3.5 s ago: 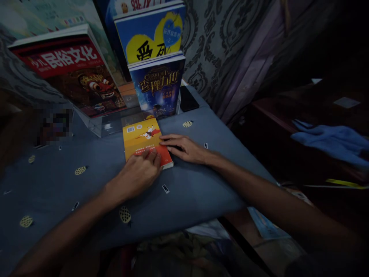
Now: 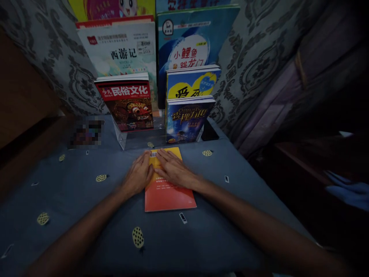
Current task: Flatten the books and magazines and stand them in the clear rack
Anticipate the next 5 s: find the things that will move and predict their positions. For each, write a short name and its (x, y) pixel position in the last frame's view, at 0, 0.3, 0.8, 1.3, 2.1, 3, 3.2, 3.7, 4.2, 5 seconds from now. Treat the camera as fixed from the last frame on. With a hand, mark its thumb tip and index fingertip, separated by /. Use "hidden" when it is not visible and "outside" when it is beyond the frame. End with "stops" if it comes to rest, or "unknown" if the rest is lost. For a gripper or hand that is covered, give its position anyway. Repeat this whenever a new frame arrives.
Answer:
orange and yellow paperback book: (168, 179) (167, 179) (154, 187) (143, 181) (147, 181) (148, 185) (151, 183) (150, 182) (150, 185) (150, 186)
left hand: (150, 165)/(153, 153) (151, 165)/(154, 155) (154, 161)/(159, 157) (159, 165)/(166, 159) (179, 192)/(175, 167) (146, 172)/(144, 166) (149, 174)/(141, 171) (164, 214)/(171, 196) (160, 221)/(166, 204) (160, 223)/(167, 205)
right hand: (155, 170)/(153, 155) (164, 165)/(165, 150) (172, 168)/(171, 165) (176, 173)/(172, 179) (176, 173)/(174, 178) (174, 172)/(168, 168) (171, 159)/(166, 157) (171, 164)/(164, 161) (165, 200)/(158, 197) (170, 212)/(157, 209)

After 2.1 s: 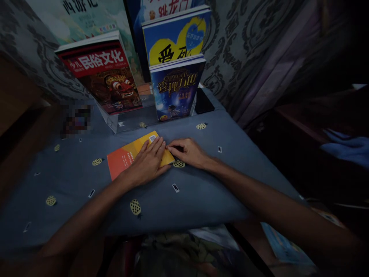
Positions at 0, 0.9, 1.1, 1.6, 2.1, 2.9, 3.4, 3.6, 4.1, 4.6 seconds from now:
orange and yellow paperback book: (140, 159) (142, 163) (145, 161) (144, 160) (142, 163) (141, 163) (145, 162) (147, 163) (145, 171) (137, 176)
left hand: (172, 165)/(167, 144) (139, 152)/(137, 147) (141, 153)/(134, 152) (157, 186)/(164, 170) (154, 192)/(160, 177) (154, 194)/(160, 178) (143, 167)/(140, 150) (142, 168)/(140, 151) (157, 184)/(152, 154) (157, 196)/(157, 174)
right hand: (168, 148)/(167, 154) (167, 149)/(161, 145) (164, 137)/(158, 135) (163, 141)/(157, 139) (157, 174)/(151, 173) (161, 183)/(150, 182) (157, 152)/(153, 142) (157, 146)/(154, 136) (173, 178)/(169, 161) (173, 204)/(163, 187)

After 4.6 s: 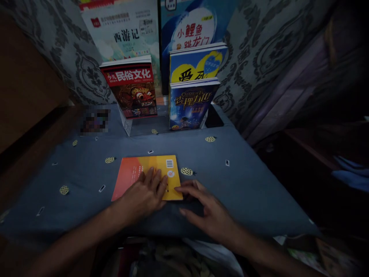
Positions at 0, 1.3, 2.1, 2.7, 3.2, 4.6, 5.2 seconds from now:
orange and yellow paperback book: (148, 177) (150, 152) (159, 162) (151, 158) (148, 169) (154, 179) (152, 165)
left hand: (163, 200)/(165, 178) (157, 147)/(153, 148) (156, 146)/(157, 146) (135, 147)/(132, 141) (158, 161)/(154, 144) (159, 164)/(158, 172) (141, 148)/(142, 146)
right hand: (180, 208)/(173, 190) (169, 144)/(172, 131) (176, 155)/(167, 151) (166, 158)/(157, 150) (163, 160)/(152, 155) (166, 167)/(155, 163) (168, 158)/(160, 148)

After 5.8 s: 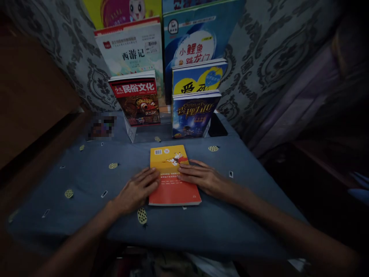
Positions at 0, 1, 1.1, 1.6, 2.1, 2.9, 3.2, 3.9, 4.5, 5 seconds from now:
orange and yellow paperback book: (172, 175) (172, 175) (172, 175) (170, 175) (176, 171) (175, 155) (164, 145) (136, 107) (137, 111) (138, 112)
left hand: (148, 187)/(160, 183) (146, 189)/(161, 183) (146, 188)/(161, 183) (147, 187)/(161, 181) (162, 185)/(167, 171) (143, 138)/(153, 148) (134, 130)/(147, 141) (99, 97)/(121, 96) (104, 99)/(123, 98) (108, 97)/(125, 100)
right hand: (191, 181)/(176, 179) (166, 157)/(172, 144) (167, 162)/(172, 147) (163, 212)/(162, 179) (194, 191)/(185, 174) (177, 158)/(182, 144) (170, 154)/(172, 138) (151, 117)/(149, 98) (151, 117)/(150, 105) (152, 118)/(150, 111)

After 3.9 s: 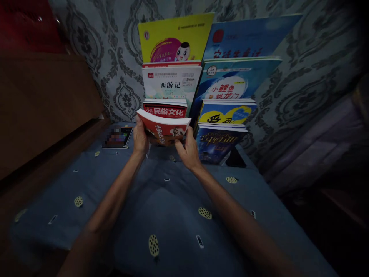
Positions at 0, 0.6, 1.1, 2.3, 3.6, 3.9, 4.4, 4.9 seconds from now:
orange and yellow paperback book: (164, 129) (164, 132) (164, 133) (164, 139) stops
left hand: (137, 116)/(152, 116) (139, 119)/(152, 117) (142, 117)/(153, 119) (147, 126)/(149, 126) (146, 126)/(149, 126) (143, 127)/(147, 126) (130, 143)/(123, 139) (129, 144)/(122, 141)
right hand: (176, 140)/(178, 123) (176, 140)/(176, 128) (176, 140)/(175, 133) (179, 142)/(181, 136) (179, 141)/(179, 136) (179, 142)/(181, 132) (179, 144)/(182, 132) (181, 156)/(187, 138)

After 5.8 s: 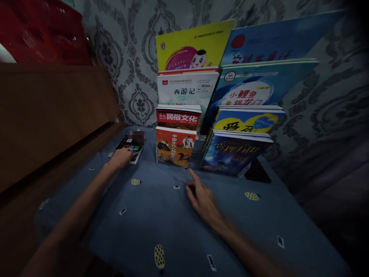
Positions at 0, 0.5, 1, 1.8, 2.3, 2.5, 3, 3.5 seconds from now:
black book with colorful pictures: (129, 150) (129, 158) (129, 162) (136, 190) (177, 210) (179, 208) (177, 207) (185, 207)
left hand: (134, 154)/(131, 156) (131, 154)/(127, 149) (130, 159)/(128, 152) (136, 183)/(137, 172) (179, 203)/(181, 186) (182, 195)/(180, 178) (166, 178)/(166, 175) (196, 233)/(195, 201)
right hand: (189, 187)/(188, 168) (188, 186)/(187, 168) (188, 187)/(184, 171) (187, 187)/(183, 175) (195, 188)/(189, 178) (197, 193)/(189, 185) (186, 191)/(179, 183) (191, 187)/(187, 178)

